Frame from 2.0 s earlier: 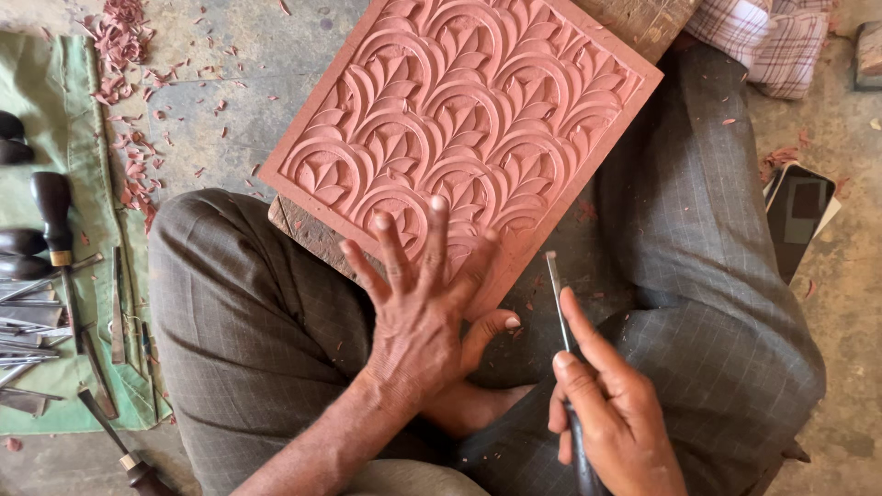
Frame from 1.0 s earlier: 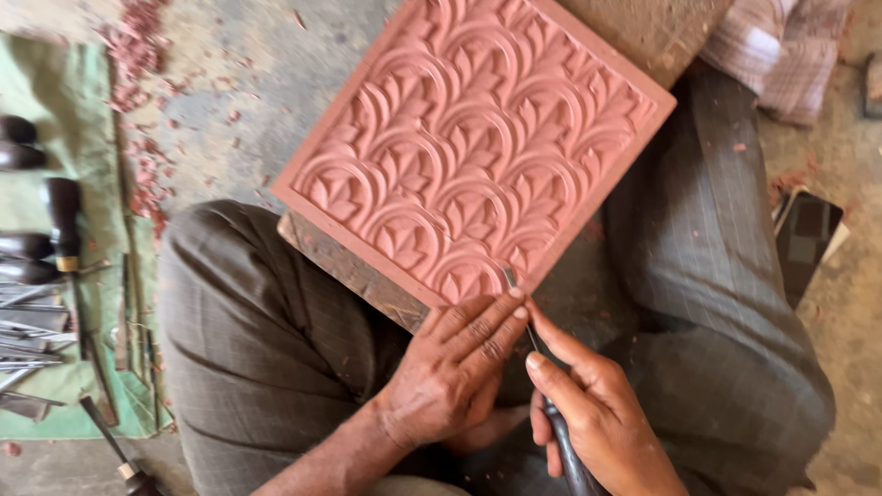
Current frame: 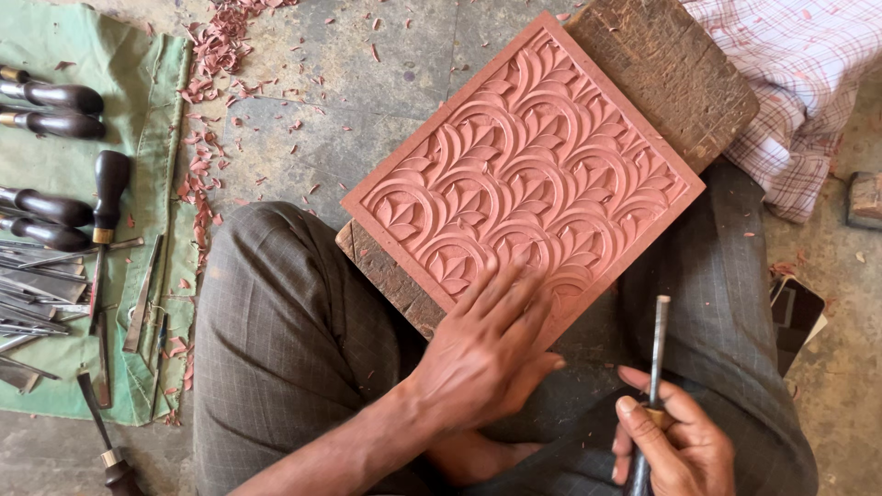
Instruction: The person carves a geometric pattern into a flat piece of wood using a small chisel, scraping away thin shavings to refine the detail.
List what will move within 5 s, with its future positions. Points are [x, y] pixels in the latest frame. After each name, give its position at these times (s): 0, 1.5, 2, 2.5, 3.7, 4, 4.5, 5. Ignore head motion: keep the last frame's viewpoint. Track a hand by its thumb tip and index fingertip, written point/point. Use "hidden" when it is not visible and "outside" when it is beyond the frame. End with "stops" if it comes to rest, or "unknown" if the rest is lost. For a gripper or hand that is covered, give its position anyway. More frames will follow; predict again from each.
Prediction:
carved reddish wooden panel: [524, 190] [529, 193] [532, 196] [547, 177] stops
small black-handled chisel: [653, 411] [711, 208] [724, 227] [760, 271] [502, 332] [511, 322] [509, 323] [515, 313]
left hand: [553, 365]/[540, 295] [409, 213]/[365, 200] [424, 238]/[401, 216] [514, 360]/[506, 346] [448, 230]/[465, 261] [430, 213]/[451, 246] [410, 207]/[438, 215] [434, 240]/[438, 232]
right hand: [625, 407]/[624, 377] [681, 213]/[695, 176] [698, 239]/[707, 216] [750, 268]/[735, 246] [496, 339]/[478, 311] [518, 324]/[484, 306] [516, 331]/[495, 297] [519, 314]/[501, 291]

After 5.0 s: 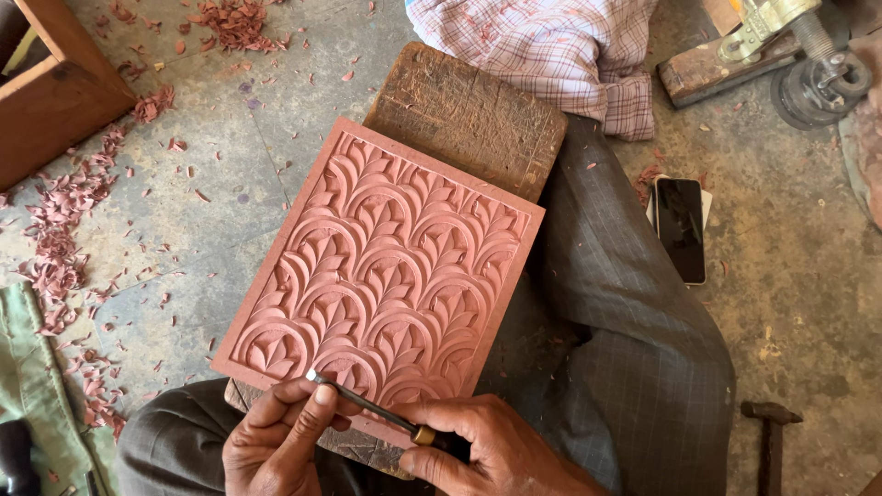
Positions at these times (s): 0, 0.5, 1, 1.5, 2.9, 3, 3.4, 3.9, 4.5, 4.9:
small black-handled chisel: [416, 431] [427, 432] [426, 423] [458, 362] [400, 329] stops
left hand: [321, 396]/[322, 384] [328, 378]/[350, 387] [329, 352]/[353, 364] [357, 322]/[366, 336] [421, 265]/[301, 169] stops
right hand: [401, 459]/[387, 430] [417, 462]/[393, 422] [437, 436]/[419, 397] [456, 363]/[437, 337] [395, 318]/[416, 275] [395, 317]/[416, 274] [395, 317]/[416, 272] [393, 315]/[413, 274] [391, 320]/[409, 279] [391, 317]/[411, 271]

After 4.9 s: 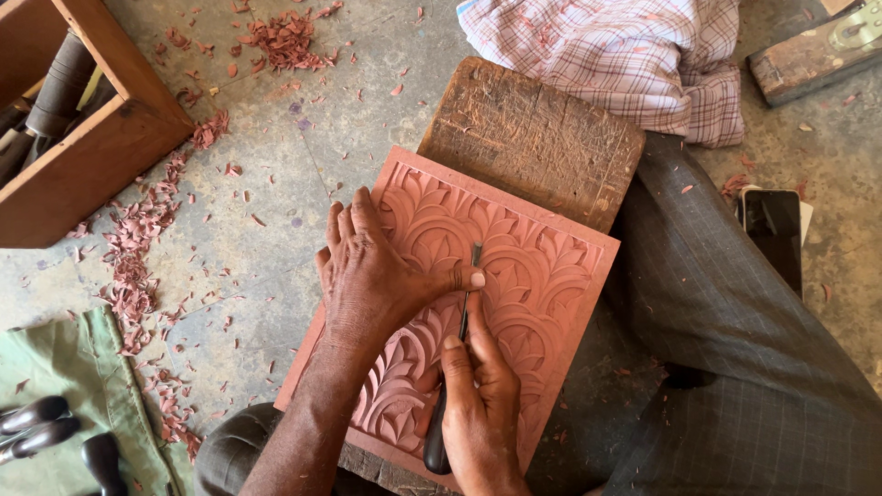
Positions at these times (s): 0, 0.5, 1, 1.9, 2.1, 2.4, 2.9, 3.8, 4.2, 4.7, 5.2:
small black-handled chisel: [458, 358] [459, 356] [467, 357] [477, 345] [477, 353] [478, 356] [484, 353] [503, 346] [496, 344] [504, 338] [504, 323]
left hand: [478, 285]/[355, 194] [480, 283]/[353, 195] [481, 282]/[351, 195] [478, 273]/[345, 197] [479, 277]/[346, 194] [479, 279]/[345, 196] [480, 275]/[341, 197] [480, 275]/[336, 198] [482, 272]/[336, 198] [481, 268]/[337, 199] [475, 257]/[334, 200]
right hand: [452, 344]/[471, 292] [456, 341]/[472, 291] [461, 341]/[476, 291] [470, 332]/[477, 278] [469, 338]/[477, 288] [471, 339]/[477, 286] [476, 334]/[475, 282] [491, 340]/[482, 281] [489, 336]/[482, 281] [494, 327]/[479, 274] [486, 311]/[476, 265]

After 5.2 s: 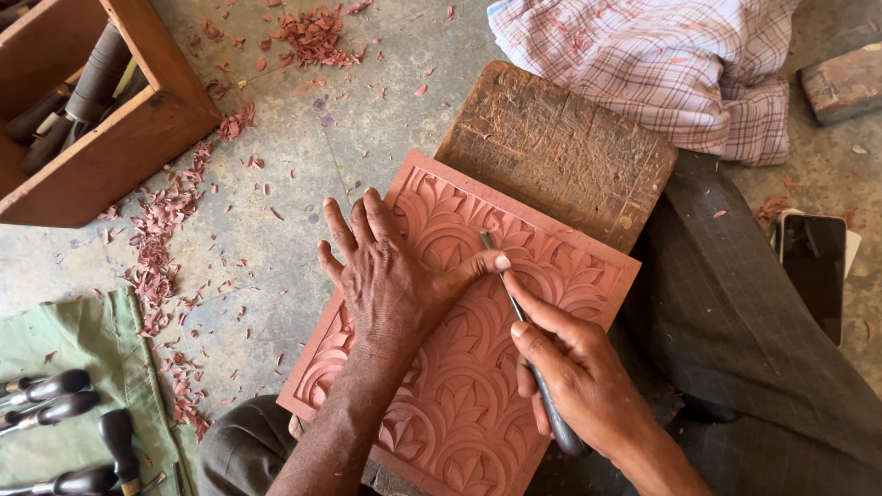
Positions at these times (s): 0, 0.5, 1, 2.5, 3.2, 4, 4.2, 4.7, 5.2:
small black-handled chisel: [528, 339] [533, 348] [530, 344] [533, 332] [559, 351] [540, 345] [544, 344] [543, 334] [544, 327]
left hand: [504, 268]/[364, 196] [507, 273]/[365, 197] [505, 270]/[364, 199] [497, 261]/[364, 199] [477, 316]/[332, 277] [506, 277]/[346, 233] [505, 274]/[347, 234] [502, 267]/[348, 233] [502, 264]/[347, 234]
right hand: [511, 325]/[503, 275] [519, 332]/[507, 281] [520, 329]/[504, 279] [516, 321]/[499, 267] [546, 344]/[537, 279] [528, 329]/[513, 280] [529, 326]/[516, 280] [527, 318]/[512, 269] [526, 312]/[511, 264]

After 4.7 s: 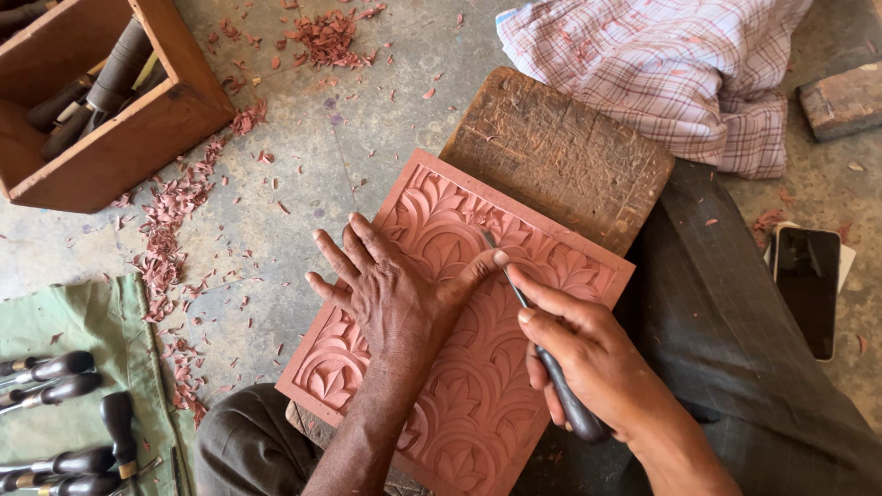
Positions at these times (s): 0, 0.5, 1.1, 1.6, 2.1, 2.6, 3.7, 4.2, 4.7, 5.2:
carved reddish wooden panel: [458, 324] [458, 326] [443, 329] [443, 329] [450, 340] stops
small black-handled chisel: [535, 331] [536, 325] [615, 300] [506, 424] [549, 341] [547, 336] [538, 325] [548, 331] stops
left hand: [498, 264]/[348, 223] [498, 261]/[348, 225] [486, 348]/[448, 310] [427, 343]/[447, 358] [511, 281]/[340, 236] [508, 280]/[347, 235] [493, 262]/[345, 235] [506, 277]/[351, 236] stops
right hand: [520, 314]/[508, 267] [520, 309]/[508, 262] [599, 351]/[597, 273] [524, 464]/[517, 401] [557, 373]/[553, 324] [563, 363]/[555, 320] [553, 351]/[544, 309] [560, 357]/[553, 318] stops

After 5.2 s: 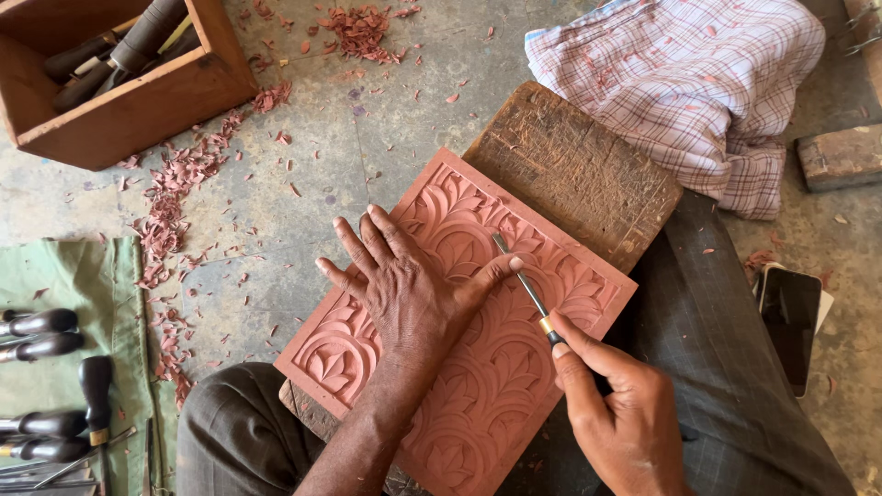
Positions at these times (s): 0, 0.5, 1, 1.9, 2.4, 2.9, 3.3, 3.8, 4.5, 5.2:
small black-handled chisel: [547, 325] [551, 320] [546, 320] [537, 312] [568, 322] [552, 329] [549, 321] [544, 320] [607, 291] [573, 223]
left hand: [514, 268]/[368, 215] [514, 266]/[368, 214] [511, 265]/[368, 215] [506, 255]/[369, 212] [517, 274]/[368, 213] [518, 267]/[366, 213] [513, 264]/[370, 214] [509, 261]/[367, 216] [553, 279]/[563, 290] [507, 233]/[535, 240]
right hand: [556, 350]/[553, 311] [564, 345]/[558, 311] [553, 341]/[552, 304] [544, 334]/[544, 299] [578, 351]/[576, 308] [564, 359]/[557, 317] [564, 347]/[559, 312] [553, 344]/[552, 308] [622, 315]/[613, 272] [597, 250]/[590, 224]

